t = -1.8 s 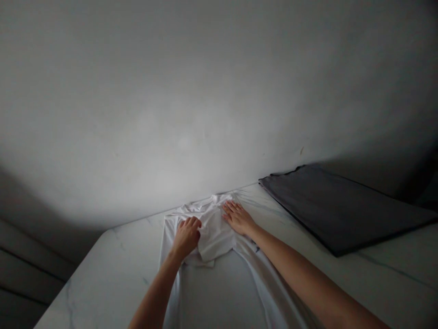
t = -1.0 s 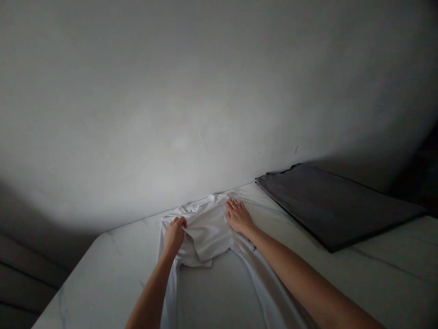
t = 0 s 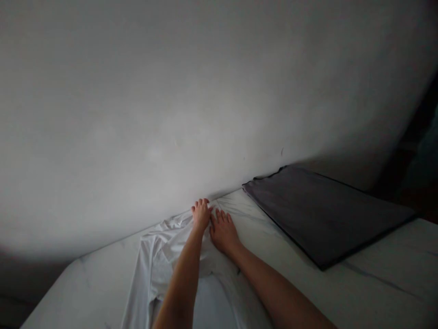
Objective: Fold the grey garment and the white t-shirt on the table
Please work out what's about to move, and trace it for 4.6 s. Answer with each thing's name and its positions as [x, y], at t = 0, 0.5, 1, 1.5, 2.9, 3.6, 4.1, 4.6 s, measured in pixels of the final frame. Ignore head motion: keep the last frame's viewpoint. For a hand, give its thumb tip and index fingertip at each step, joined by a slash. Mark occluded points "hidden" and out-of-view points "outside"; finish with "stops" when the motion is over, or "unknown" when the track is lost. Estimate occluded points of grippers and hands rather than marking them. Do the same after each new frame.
white long-sleeved t-shirt: [202, 285] [195, 314] [193, 326] [194, 322] [198, 315] outside outside outside
left hand: [211, 209]/[209, 204] [160, 255]/[163, 243] [165, 249]/[172, 244] [162, 242]/[169, 241] [210, 260]/[203, 239] [216, 301]/[237, 287] [214, 278]/[222, 271] [212, 289]/[224, 278]
right hand: [211, 227]/[211, 214] [202, 250]/[200, 241] [179, 293]/[178, 295] [178, 296]/[178, 297] [211, 250]/[208, 234] outside unknown

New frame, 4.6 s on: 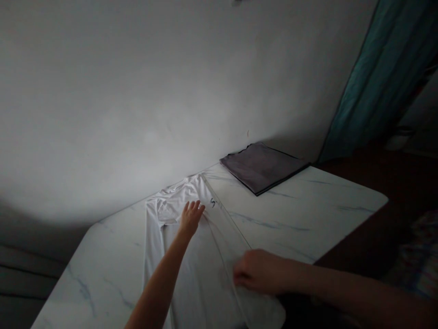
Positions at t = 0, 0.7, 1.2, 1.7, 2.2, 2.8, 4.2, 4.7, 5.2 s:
white long-sleeved t-shirt: [195, 259] [195, 258] [195, 260] [194, 262] [192, 262] [191, 263] hidden [170, 225] [182, 213]
left hand: [197, 213]/[204, 210] [214, 241]/[213, 244] [210, 218]/[214, 209] [215, 222]/[216, 210] [238, 245]/[243, 243] [239, 246]/[242, 243] unknown
right hand: [240, 281]/[239, 287] [213, 219]/[207, 210] [214, 238]/[209, 222] [245, 307]/[223, 288] [245, 261]/[245, 254] outside/[282, 327] unknown

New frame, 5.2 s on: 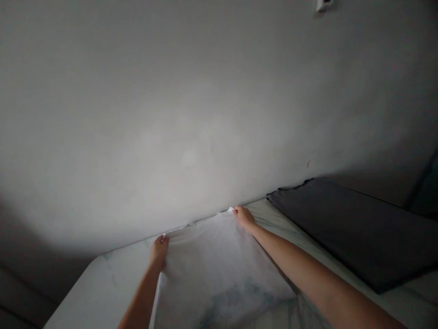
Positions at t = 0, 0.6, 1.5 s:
white long-sleeved t-shirt: [216, 272] [214, 276] outside
left hand: [172, 234]/[171, 236] [168, 253]/[160, 253] unknown
right hand: [234, 209]/[232, 216] [243, 226]/[245, 224] outside

